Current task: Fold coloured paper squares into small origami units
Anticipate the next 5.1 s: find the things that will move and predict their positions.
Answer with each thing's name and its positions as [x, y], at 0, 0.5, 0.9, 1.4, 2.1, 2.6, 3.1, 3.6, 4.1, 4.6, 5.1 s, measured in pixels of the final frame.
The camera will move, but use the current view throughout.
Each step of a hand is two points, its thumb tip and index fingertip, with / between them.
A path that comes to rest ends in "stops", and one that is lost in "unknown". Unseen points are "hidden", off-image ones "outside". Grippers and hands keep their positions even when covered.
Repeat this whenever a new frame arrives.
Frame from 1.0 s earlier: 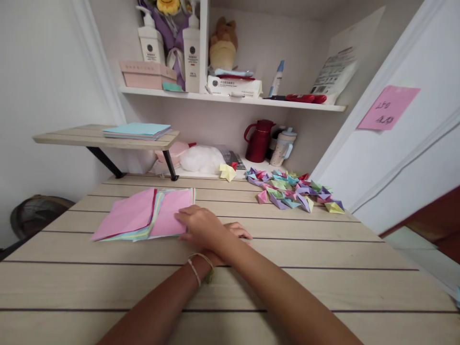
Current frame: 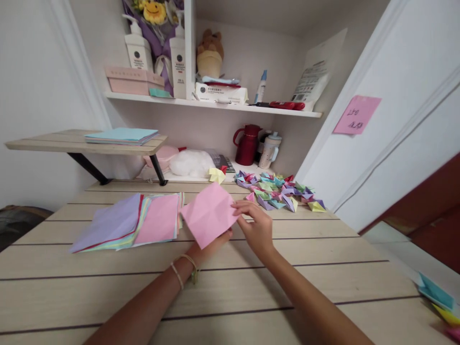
pink paper square: [209, 214] [236, 221] [231, 218] [234, 220] [236, 213] [223, 216] [227, 217] [218, 209] [228, 214] [221, 209] [232, 226]
left hand: [232, 236]/[231, 223] [230, 235]/[227, 218] [224, 223]/[223, 225] [231, 230]/[225, 221] [229, 225]/[226, 214] [228, 228]/[222, 213] [226, 224]/[226, 225] [220, 219]/[215, 216] [224, 223]/[219, 214] [224, 220]/[210, 204] [229, 227]/[229, 216]
right hand: [239, 217]/[234, 219] [252, 225]/[245, 223] [251, 223]/[251, 221] [255, 215]/[255, 217] [249, 219]/[253, 215] [237, 234]/[236, 213] [241, 230]/[239, 224] [242, 227]/[239, 219] [246, 220]/[240, 220] [241, 226]/[238, 224] [240, 231]/[239, 210]

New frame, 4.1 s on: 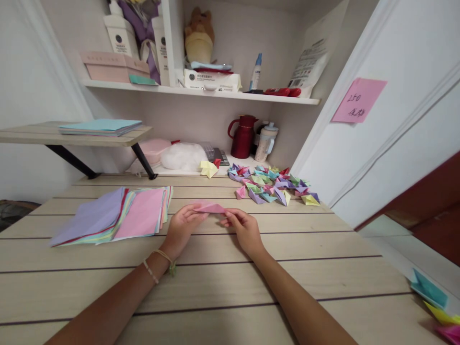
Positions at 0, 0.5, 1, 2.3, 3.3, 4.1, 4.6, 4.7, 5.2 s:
pink paper square: [211, 208] [204, 202] [214, 220] [214, 215] [217, 219] [216, 229] [217, 238] [217, 238] [216, 220]
left hand: [205, 217]/[202, 207] [205, 214]/[194, 197] [209, 222]/[211, 210] [207, 216]/[208, 218] [211, 220]/[213, 218] [208, 216]/[214, 214] [215, 227]/[216, 220] [215, 228]/[215, 221] [210, 220]/[209, 218]
right hand: [228, 214]/[224, 214] [223, 220]/[222, 218] [222, 226]/[223, 204] [223, 221]/[223, 222] [223, 221]/[223, 223] [226, 224]/[218, 222] [225, 231]/[213, 219] [225, 231]/[213, 219] [225, 221]/[222, 219]

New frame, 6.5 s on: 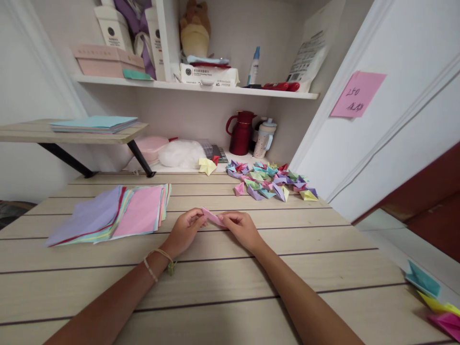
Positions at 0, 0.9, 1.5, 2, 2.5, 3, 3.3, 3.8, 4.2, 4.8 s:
left hand: [208, 218]/[210, 219] [215, 226]/[215, 212] [206, 216]/[205, 203] [210, 219]/[212, 219] [212, 225]/[210, 213] [209, 218]/[210, 218] [209, 220]/[209, 214] [211, 223]/[207, 222] [213, 224]/[214, 222] [210, 222]/[207, 217]
right hand: [221, 219]/[217, 225] [224, 221]/[221, 217] [219, 224]/[215, 218] [220, 218]/[220, 217] [215, 227]/[214, 215] [220, 219]/[214, 223] [219, 220]/[212, 219] [218, 226]/[215, 221] [217, 225]/[214, 220] [217, 224]/[215, 216]

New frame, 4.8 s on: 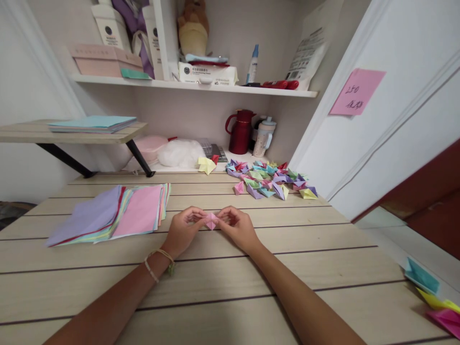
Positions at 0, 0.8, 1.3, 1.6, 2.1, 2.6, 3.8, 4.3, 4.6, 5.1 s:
pink paper square: [211, 220] [209, 227] [209, 223] [210, 222] [205, 216] [205, 210] hidden hidden hidden hidden
purple paper square: [89, 215] [89, 215] [89, 215] [89, 215] [89, 215] [89, 215] [65, 219] [72, 220] [104, 199] [197, 212]
left hand: [209, 221]/[207, 216] [208, 220]/[211, 224] [205, 215]/[205, 214] [211, 223]/[211, 215] [208, 218]/[207, 214] [204, 213]/[203, 204] [208, 220]/[209, 212] [210, 223]/[212, 214] unknown
right hand: [216, 223]/[215, 215] [215, 223]/[212, 222] [214, 226]/[213, 226] [216, 225]/[214, 224] [213, 224]/[214, 215] [219, 220]/[218, 215] [116, 227]/[113, 218] [112, 228]/[116, 225] [144, 198]/[146, 195] [232, 214]/[227, 211]

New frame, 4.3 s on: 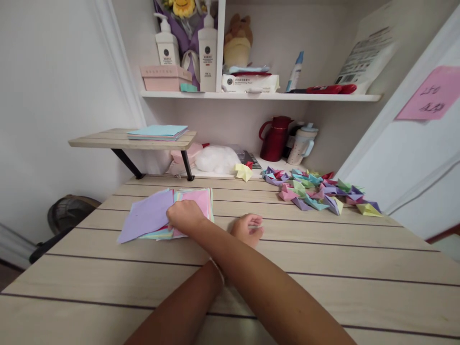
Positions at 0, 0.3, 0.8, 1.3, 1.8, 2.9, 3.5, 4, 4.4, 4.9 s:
purple paper square: [147, 215] [184, 198] [262, 218] [274, 210] [264, 213] [270, 207] [270, 204] [273, 213] [273, 213] [280, 219]
right hand: [171, 225]/[173, 222] [207, 199]/[207, 197] [294, 223]/[288, 220] [292, 225]/[287, 214] [272, 245]/[276, 206] [281, 226]/[281, 223] [279, 224]/[275, 219] [276, 231]/[273, 212] [280, 222]/[272, 216] [282, 224]/[283, 233]

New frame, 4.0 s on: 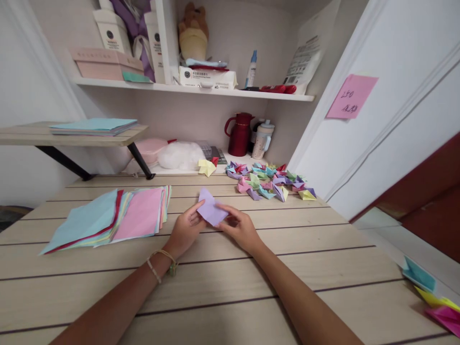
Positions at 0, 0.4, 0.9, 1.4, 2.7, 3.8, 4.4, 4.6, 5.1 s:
purple paper square: [211, 208] [210, 209] [213, 213] [216, 223] [215, 217] [207, 214] [220, 223] [216, 221] [209, 222]
left hand: [210, 221]/[205, 201] [207, 215]/[201, 203] [206, 213]/[208, 214] [208, 216]/[211, 220] [210, 220]/[208, 212] [209, 218]/[213, 214] [214, 223]/[219, 216] [213, 223]/[211, 208] [208, 216]/[206, 212]
right hand: [219, 225]/[219, 206] [223, 216]/[219, 210] [222, 217]/[225, 225] [221, 226]/[216, 217] [224, 217]/[220, 211] [217, 223]/[213, 217] [227, 219]/[218, 214] [224, 222]/[214, 215] [214, 231]/[213, 217]

